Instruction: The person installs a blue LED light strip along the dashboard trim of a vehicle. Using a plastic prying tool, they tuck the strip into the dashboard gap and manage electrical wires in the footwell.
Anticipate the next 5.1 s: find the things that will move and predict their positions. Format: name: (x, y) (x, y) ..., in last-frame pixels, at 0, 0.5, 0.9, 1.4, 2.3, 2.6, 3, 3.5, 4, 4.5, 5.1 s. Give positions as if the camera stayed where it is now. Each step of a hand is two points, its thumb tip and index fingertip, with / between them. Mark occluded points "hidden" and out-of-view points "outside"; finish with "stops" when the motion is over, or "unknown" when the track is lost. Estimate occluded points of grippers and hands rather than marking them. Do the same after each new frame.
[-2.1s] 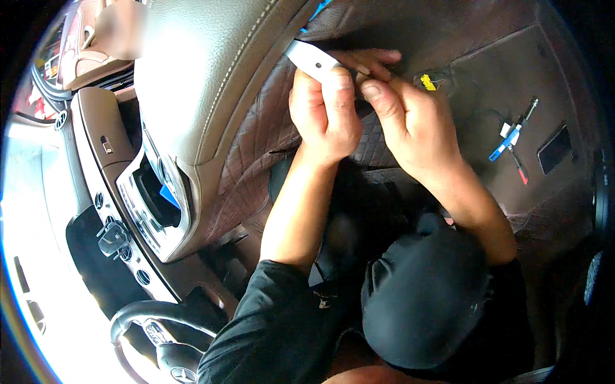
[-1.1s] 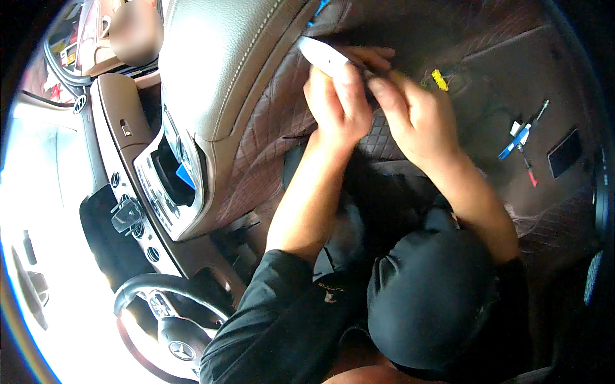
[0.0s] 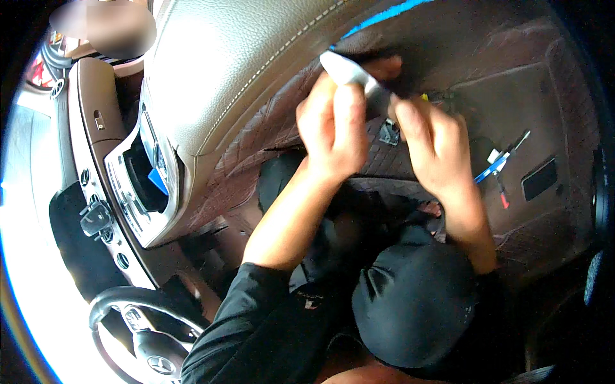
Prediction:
silver pry tool: (357, 79) (419, 71) (409, 60) (412, 60) (412, 56) (404, 43) (400, 64) (383, 58) (379, 59) (369, 57) (369, 59)
left hand: (346, 80)/(377, 70) (389, 62)/(412, 42) (404, 76)/(417, 52) (411, 80)/(417, 51) (410, 73)/(420, 50) (404, 59)/(422, 48) (410, 86)/(423, 61) (394, 74)/(413, 65) (391, 76)/(408, 65) (388, 69)/(403, 63) (393, 78)/(405, 69)
right hand: (399, 102)/(397, 114) (441, 104)/(427, 116) (430, 96)/(417, 109) (432, 98)/(419, 116) (431, 95)/(414, 110) (425, 81)/(410, 87) (422, 94)/(408, 102) (407, 87)/(399, 85) (405, 88)/(391, 76) (398, 87)/(387, 76) (398, 89)/(388, 76)

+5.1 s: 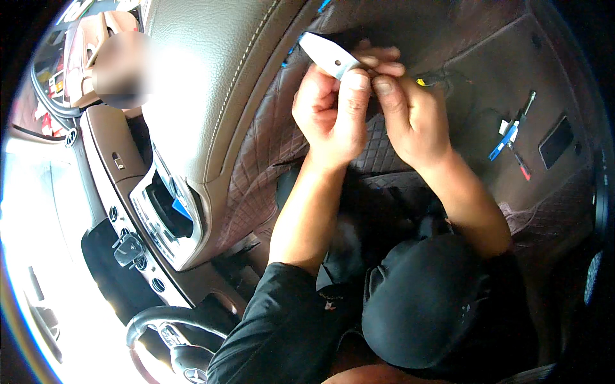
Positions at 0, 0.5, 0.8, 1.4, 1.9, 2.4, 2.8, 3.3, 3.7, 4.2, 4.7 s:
silver pry tool: (335, 60) (342, 71) (335, 66) (333, 75) (327, 68) (340, 67) (328, 59) (326, 76) (316, 67) (429, 135) (379, 100)
left hand: (359, 74)/(369, 61) (371, 82)/(385, 69) (357, 75)/(373, 70) (349, 76)/(370, 73) (347, 73)/(368, 73) (351, 77)/(370, 74) (347, 64)/(364, 62) (342, 80)/(364, 79) (338, 69)/(367, 65) (307, 61)/(332, 32) (297, 128)/(300, 105)
right hand: (373, 82)/(363, 71) (379, 83)/(364, 71) (374, 86)/(361, 77) (367, 87)/(357, 79) (363, 82)/(357, 84) (368, 82)/(361, 87) (366, 69)/(364, 73) (360, 86)/(361, 94) (355, 78)/(359, 83) (437, 147)/(429, 153) (400, 121)/(392, 126)

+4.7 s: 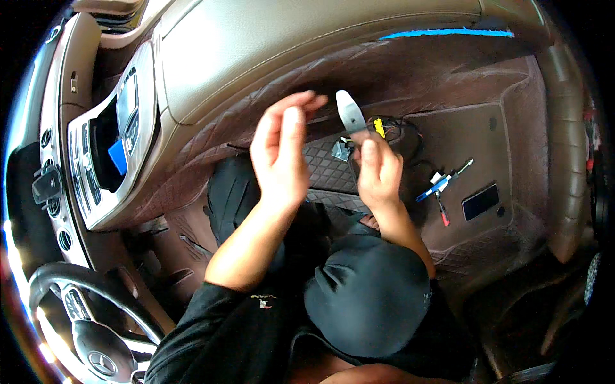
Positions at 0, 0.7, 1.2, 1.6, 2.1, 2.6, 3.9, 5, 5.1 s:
silver pry tool: (354, 119) (344, 79) (391, 172) (395, 171) (546, 110) (528, 119) (409, 77) (399, 50) (400, 52)
blue LED light strip: (449, 32) (449, 32) (449, 32) (449, 32) (449, 32) (455, 57) (423, 27) stops
left hand: (294, 109)/(302, 93) (332, 86)/(329, 80) (398, 89)/(401, 66) (425, 108)/(439, 66) (345, 127)/(368, 108) (349, 114)/(382, 98) (406, 88)/(415, 67) (411, 69)/(417, 62) (410, 67)/(417, 60)
right hand: (366, 140)/(354, 144) (353, 99)/(348, 110) (389, 186)/(376, 193) (394, 185)/(382, 190) (480, 65)/(502, 59) (472, 76)/(485, 72) (410, 103)/(400, 105) (409, 81)/(393, 80) (407, 80)/(393, 78)

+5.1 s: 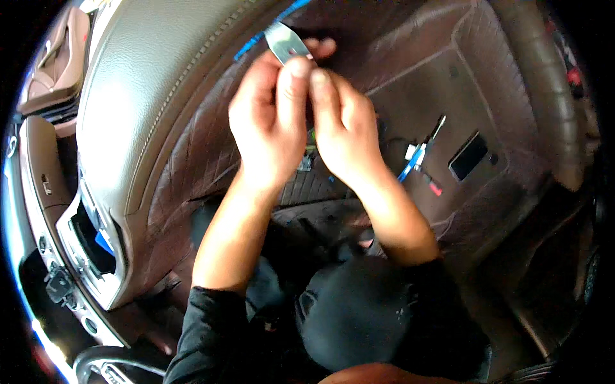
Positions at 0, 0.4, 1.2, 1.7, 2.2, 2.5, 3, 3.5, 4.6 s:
silver pry tool: (291, 50) (290, 64) (278, 76) (287, 80) (280, 66) (278, 61) (289, 80) (293, 66) (274, 79)
left hand: (303, 64)/(313, 51) (303, 81)/(314, 71) (293, 89)/(300, 75) (303, 96)/(307, 84) (295, 73)/(306, 64) (306, 63)/(314, 55) (323, 98)/(323, 87) (308, 80)/(321, 74) (289, 86)/(308, 97)
right hand: (312, 77)/(303, 79) (319, 107)/(310, 109) (308, 112)/(302, 118) (312, 114)/(301, 117) (311, 98)/(304, 104) (326, 89)/(322, 100) (325, 104)/(320, 101) (322, 96)/(317, 88) (303, 115)/(295, 115)

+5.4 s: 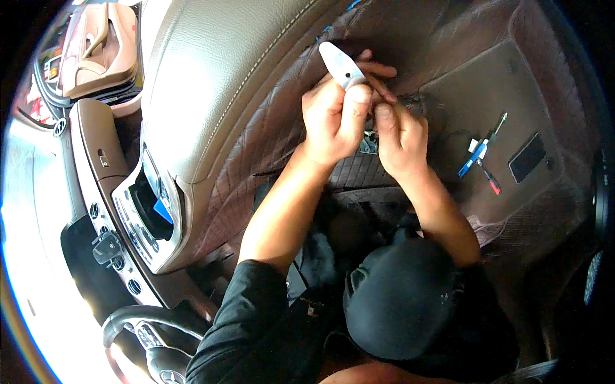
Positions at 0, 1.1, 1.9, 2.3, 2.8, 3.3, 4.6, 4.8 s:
silver pry tool: (346, 72) (355, 70) (356, 53) (352, 61) (363, 70) (349, 61) (421, 157) (414, 178)
left hand: (366, 85)/(383, 92) (376, 81)/(385, 85) (370, 63)/(384, 67) (378, 74)/(389, 81) (386, 81)/(385, 81) (361, 69)/(380, 71) (321, 92)/(333, 72) (259, 165)/(265, 156)
right hand: (374, 103)/(366, 92) (382, 101)/(373, 90) (392, 87)/(382, 78) (385, 96)/(376, 84) (383, 98)/(367, 86) (385, 95)/(379, 100) (421, 179)/(423, 179) (405, 187)/(409, 184)

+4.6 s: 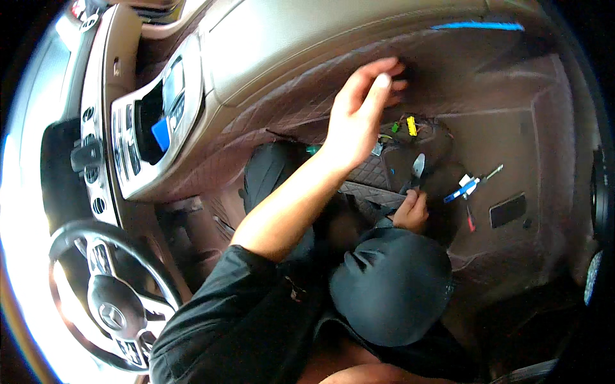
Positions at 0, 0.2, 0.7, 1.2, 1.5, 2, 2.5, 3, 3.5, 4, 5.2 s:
silver pry tool: (417, 173) (405, 189) (402, 177) (464, 32) (181, 71) (288, 115) (280, 111) (278, 114) (277, 112) (275, 111) (280, 104)
left hand: (374, 76)/(385, 67) (274, 123)/(282, 118) (281, 145)/(280, 142) (278, 142)/(271, 128) (284, 128)/(272, 114) (253, 120)/(264, 109) (261, 114)/(271, 102) (262, 115)/(275, 108) (261, 115)/(273, 105) (258, 114)/(271, 104) (259, 106)/(275, 98)
right hand: (411, 191)/(412, 193) (394, 194)/(398, 193) (391, 183)/(397, 178) (468, 101)/(466, 91) (191, 93)/(200, 62) (293, 134)/(301, 138) (289, 125)/(290, 126) (286, 129)/(291, 129) (288, 127)/(287, 126) (282, 126)/(283, 125) (282, 125)/(289, 120)

